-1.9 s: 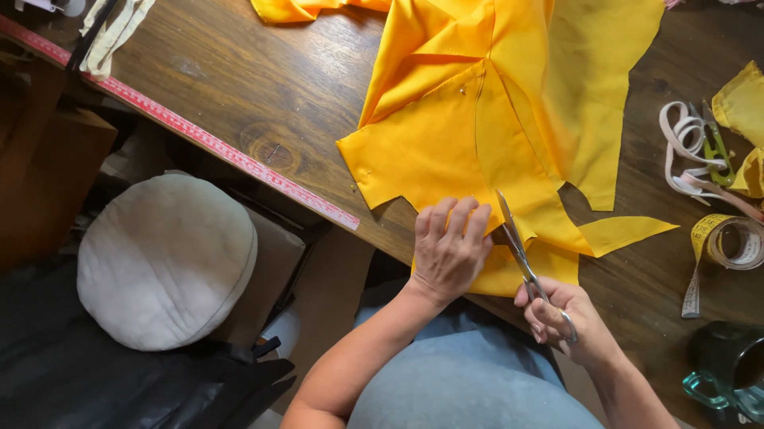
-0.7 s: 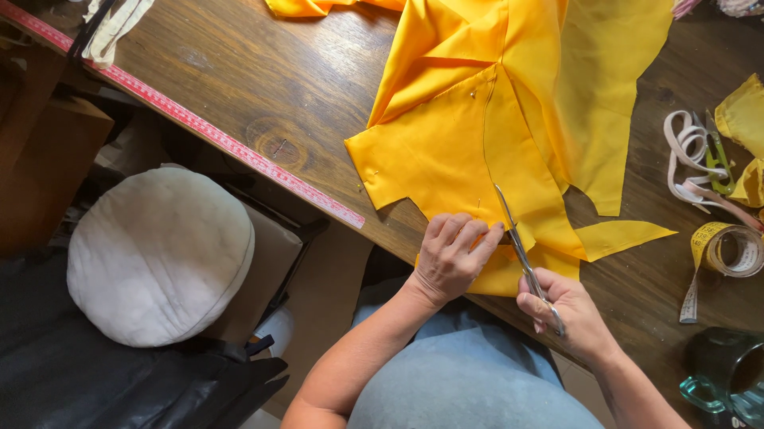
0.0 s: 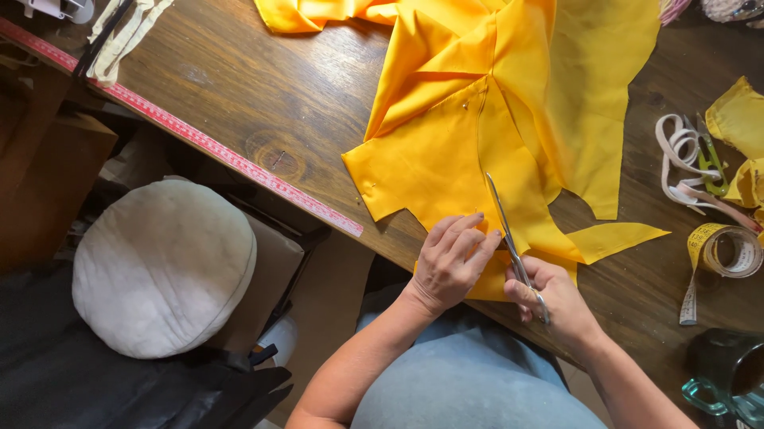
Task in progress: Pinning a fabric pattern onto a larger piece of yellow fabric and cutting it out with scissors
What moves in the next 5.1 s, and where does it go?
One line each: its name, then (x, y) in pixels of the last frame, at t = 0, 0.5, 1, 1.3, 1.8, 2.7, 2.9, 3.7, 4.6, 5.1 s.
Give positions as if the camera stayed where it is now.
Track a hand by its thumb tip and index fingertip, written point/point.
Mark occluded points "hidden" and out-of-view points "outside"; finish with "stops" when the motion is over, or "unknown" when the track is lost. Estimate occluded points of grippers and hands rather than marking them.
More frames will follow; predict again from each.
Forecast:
silver scissors: (514, 253) (510, 249) (506, 245) (503, 227) (501, 222) (490, 193) (490, 194) (485, 182) (486, 151) (489, 149)
large yellow fabric: (528, 81) (532, 75) (535, 73) (541, 68) (533, 66) (520, 62) (518, 66) (517, 70) (513, 60) (512, 64)
small yellow fabric pattern piece: (432, 167) (432, 168) (435, 172) (437, 177) (451, 182) (449, 190) (450, 192) (452, 201) stops
left hand: (491, 235)/(500, 235) (491, 237)/(503, 236) (490, 244)/(503, 239) (502, 253)/(510, 243) (466, 187)/(447, 133) (470, 204)/(442, 144) (471, 206)/(442, 146) (469, 210)/(444, 159) stops
right hand: (500, 282)/(509, 291) (495, 278)/(504, 288) (492, 272)/(504, 285) (486, 253)/(499, 268) (481, 249)/(493, 262) (474, 214)/(480, 230) (468, 219)/(479, 234) (464, 203)/(474, 219) (466, 164)/(475, 190) (471, 167)/(485, 187)

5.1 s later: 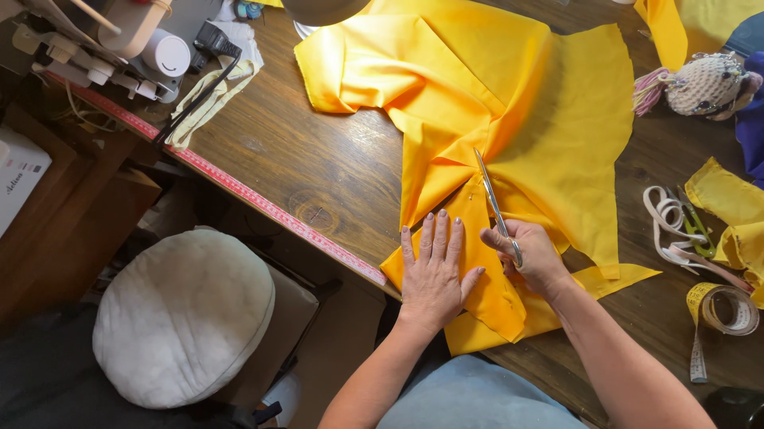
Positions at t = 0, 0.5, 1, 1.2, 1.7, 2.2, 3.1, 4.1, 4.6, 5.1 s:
silver scissors: (497, 212) (495, 199) (497, 201) (497, 201) (519, 229) (536, 219) (523, 205) (622, 352) (630, 333) (631, 313)
large yellow fabric: (513, 145) (514, 144) (515, 148) (515, 146) (514, 138) (514, 136) (504, 137) (521, 154) outside hidden
left hand: (483, 269)/(460, 220) (484, 272)/(462, 223) (485, 273)/(463, 224) (486, 276)/(464, 228) (455, 176)/(466, 141) (497, 188)/(484, 143) (491, 196)/(483, 161) (506, 162)/(471, 130) outside unknown
right hand: (481, 227)/(494, 245) (478, 209)/(490, 233) (481, 220)/(495, 235) (481, 223)/(496, 239) (515, 244)/(514, 262) (535, 244)/(531, 251) (530, 233)/(524, 233) (592, 385)/(611, 374) (614, 372)/(629, 358) (628, 356)/(639, 330)

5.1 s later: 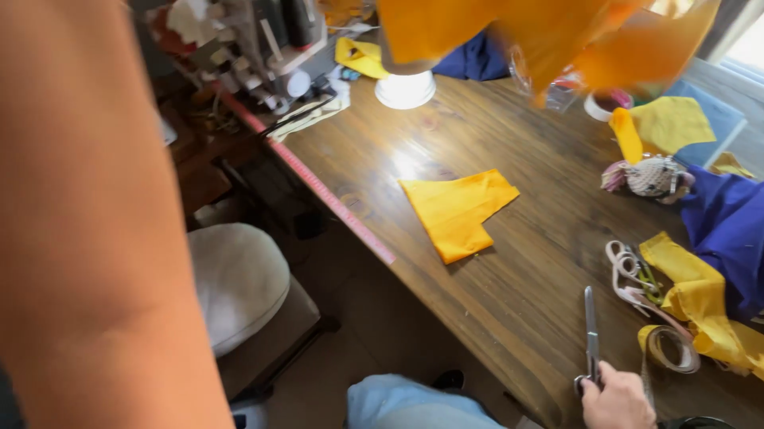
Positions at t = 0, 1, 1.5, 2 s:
large yellow fabric: (549, 36) (213, 312) (230, 341) (244, 341)
left hand: (408, 15)/outside outside outside outside/(6, 404)
right hand: (586, 382)/(599, 363) (434, 251)/(409, 225) unknown

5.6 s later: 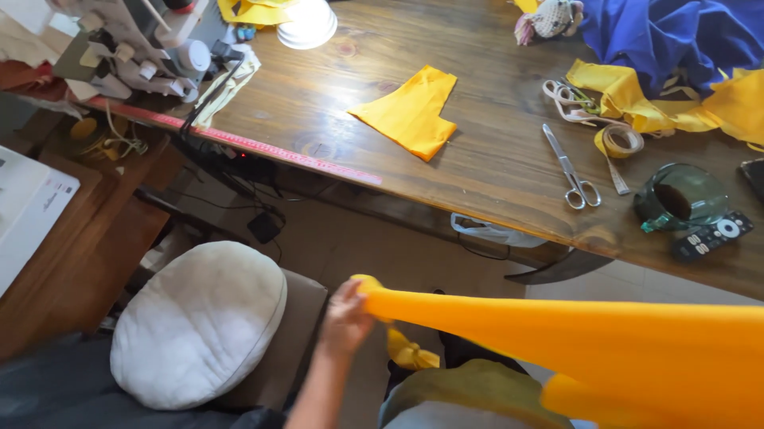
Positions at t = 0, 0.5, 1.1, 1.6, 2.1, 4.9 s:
large yellow fabric: (597, 346) (466, 351) (292, 364) (296, 410) (274, 281) (496, 103)
left hand: (364, 295)/(361, 280) (208, 322)/(207, 289) (312, 310)/(341, 301) (263, 376)/(315, 358) (137, 182)/(128, 177) (406, 127)/(392, 83)

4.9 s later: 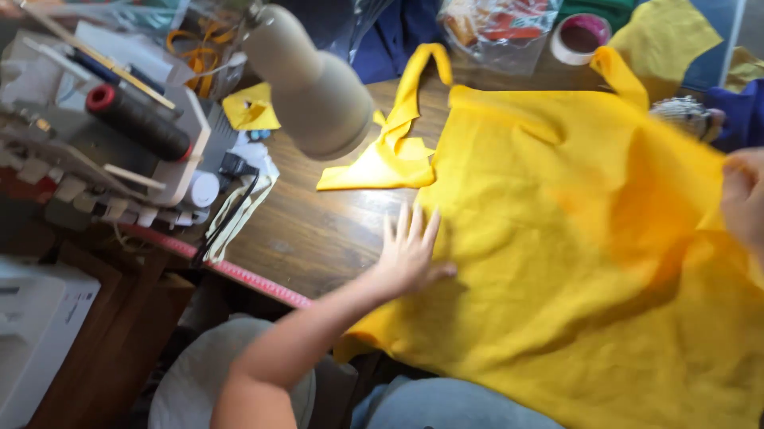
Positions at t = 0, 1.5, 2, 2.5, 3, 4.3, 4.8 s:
large yellow fabric: (573, 244) (524, 230) (456, 207) (479, 218) (484, 232) (460, 225) (452, 233)
left hand: (451, 274)/(436, 213) (418, 270)/(396, 267) (365, 203)/(339, 165) (349, 235)/(330, 228) (360, 243)/(386, 221) (304, 258)/(300, 236) (309, 287)/(316, 245)
right hand: (726, 165)/(724, 166) (494, 294)/(530, 249) (465, 201)/(486, 168) (503, 262)/(524, 227) (487, 307)/(501, 254) (489, 320)/(490, 264) (423, 362)/(430, 297)

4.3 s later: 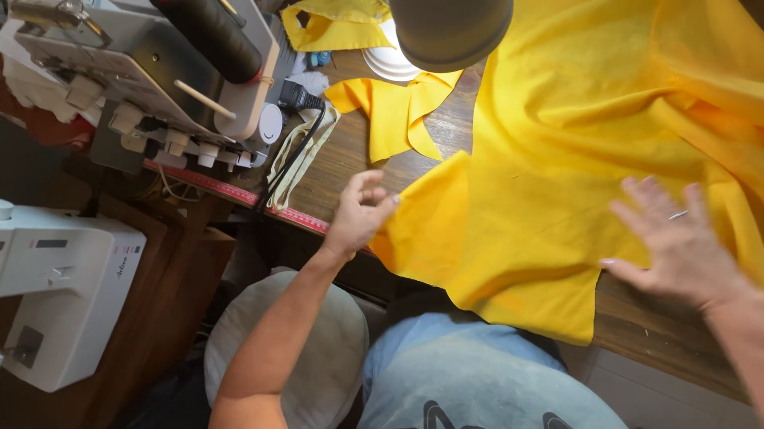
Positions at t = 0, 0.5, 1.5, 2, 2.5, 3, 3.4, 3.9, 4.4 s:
large yellow fabric: (591, 155) (594, 162) (600, 137) (593, 145) (592, 156) (564, 182) (599, 174) (613, 171) (604, 167)
left hand: (396, 199)/(383, 176) (407, 231)/(427, 180) (491, 201)/(479, 137) (393, 158)/(408, 141) (378, 139)/(411, 164) (381, 145)/(373, 146) (538, 208)/(539, 153) (551, 264)/(564, 195) (644, 355)/(651, 277)
right hand: (608, 266)/(614, 202) (535, 311)/(545, 240) (534, 219)/(568, 156) (592, 252)/(561, 234) (565, 158)/(541, 196) (606, 278)/(632, 273) (646, 323)/(708, 291) (734, 363)/outside (753, 326)/outside

